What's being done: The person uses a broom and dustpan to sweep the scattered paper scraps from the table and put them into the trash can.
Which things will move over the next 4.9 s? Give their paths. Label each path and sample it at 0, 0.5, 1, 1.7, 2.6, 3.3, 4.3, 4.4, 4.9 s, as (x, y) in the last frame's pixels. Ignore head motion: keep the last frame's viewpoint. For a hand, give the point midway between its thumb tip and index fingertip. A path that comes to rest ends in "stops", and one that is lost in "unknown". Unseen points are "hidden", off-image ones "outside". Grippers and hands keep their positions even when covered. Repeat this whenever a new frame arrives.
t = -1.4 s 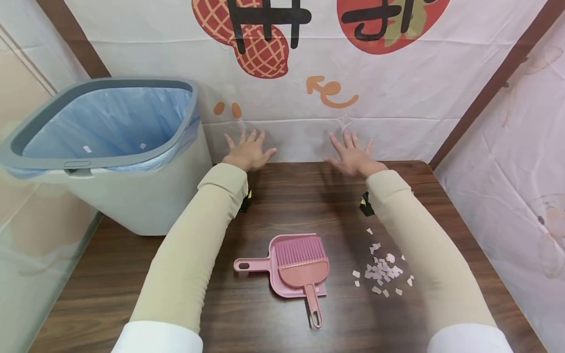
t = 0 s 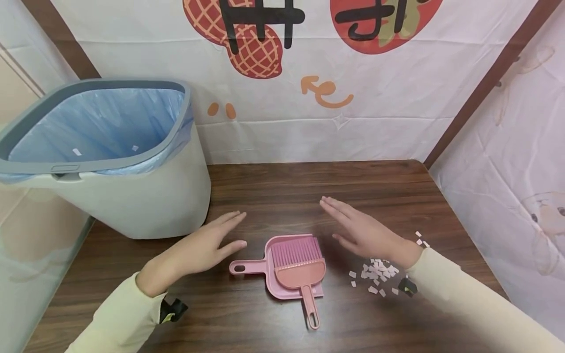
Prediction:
small pink hand broom: (300, 272) (300, 272) (300, 272) (301, 271) (300, 266) (299, 258) (330, 222) (335, 223) (353, 235)
left hand: (235, 228) (239, 258) (244, 266) (244, 263) (244, 264) (246, 264) stops
right hand: (316, 219) (306, 275) (295, 304) (292, 311) (290, 300) (291, 274) (330, 215) (334, 217) (349, 223)

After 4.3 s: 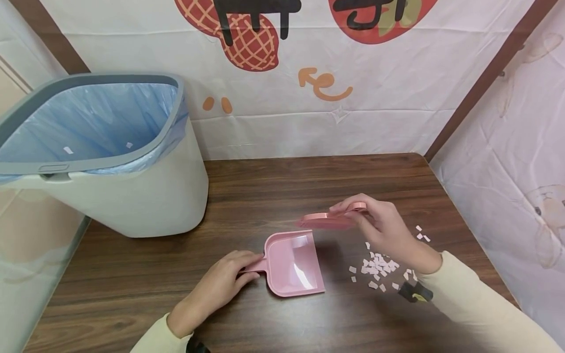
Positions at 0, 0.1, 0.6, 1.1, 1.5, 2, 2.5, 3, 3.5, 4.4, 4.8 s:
small pink hand broom: (329, 219) (334, 219) (352, 231) (367, 266) (370, 280) (366, 276) (359, 260) (353, 244) (354, 220) (354, 227) (355, 235)
bunch of white paper scraps: (373, 269) (373, 269) (373, 269) hidden hidden hidden hidden (379, 256) (370, 253) stops
right hand: (329, 212) (333, 213) (348, 219) (357, 243) (354, 254) (351, 249) (346, 236) (343, 225) (352, 210) (352, 222) (354, 229)

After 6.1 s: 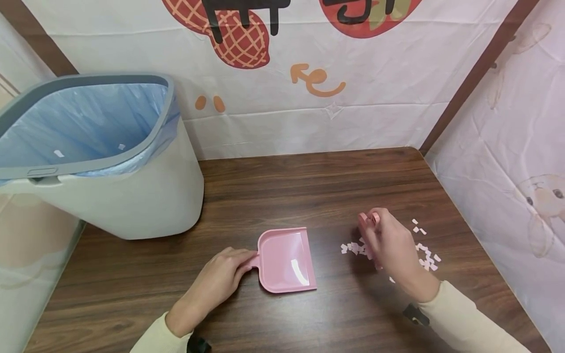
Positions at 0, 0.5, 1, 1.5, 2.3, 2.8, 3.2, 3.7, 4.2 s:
small pink hand broom: (370, 235) (357, 234) (369, 230) (358, 235) (345, 221) (348, 235) (351, 234) (358, 263) (351, 249)
bunch of white paper scraps: (357, 249) (343, 249) (348, 252) (344, 251) (343, 252) stops
right hand: (354, 218) (355, 212) (362, 211) (352, 214) (339, 218) (343, 229) (350, 225) (347, 243) (343, 231)

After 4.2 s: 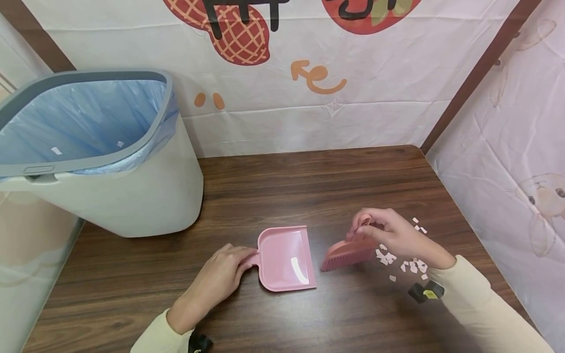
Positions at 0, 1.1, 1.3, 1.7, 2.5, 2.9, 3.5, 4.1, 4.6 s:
small pink hand broom: (351, 248) (360, 236) (355, 240) (347, 241) (326, 249) (315, 251) (309, 249) (329, 240) (348, 243)
bunch of white paper scraps: (341, 254) (341, 254) (341, 254) (338, 254) (313, 256) (306, 259) (294, 260) stops
right hand: (343, 230) (347, 229) (340, 229) (332, 231) (313, 231) (301, 233) (303, 229) (324, 219) (345, 218)

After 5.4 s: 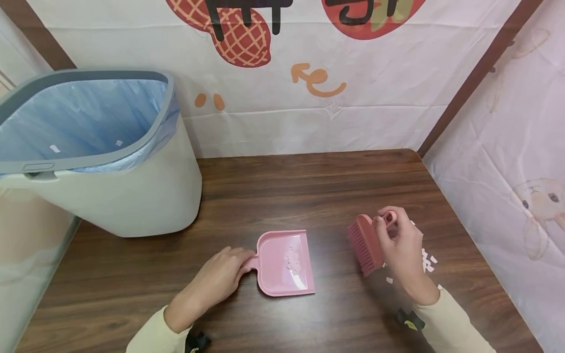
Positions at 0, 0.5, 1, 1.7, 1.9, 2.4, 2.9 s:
pink dustpan: (279, 263) (280, 265) (282, 265) (280, 262) (280, 262) (275, 255) (266, 248)
bunch of white paper scraps: (292, 260) (294, 263) (295, 263) (293, 260) (294, 261) (290, 253) (282, 246)
left hand: (243, 260) (244, 260) (245, 260) (242, 258) (241, 257) (233, 252) (224, 243)

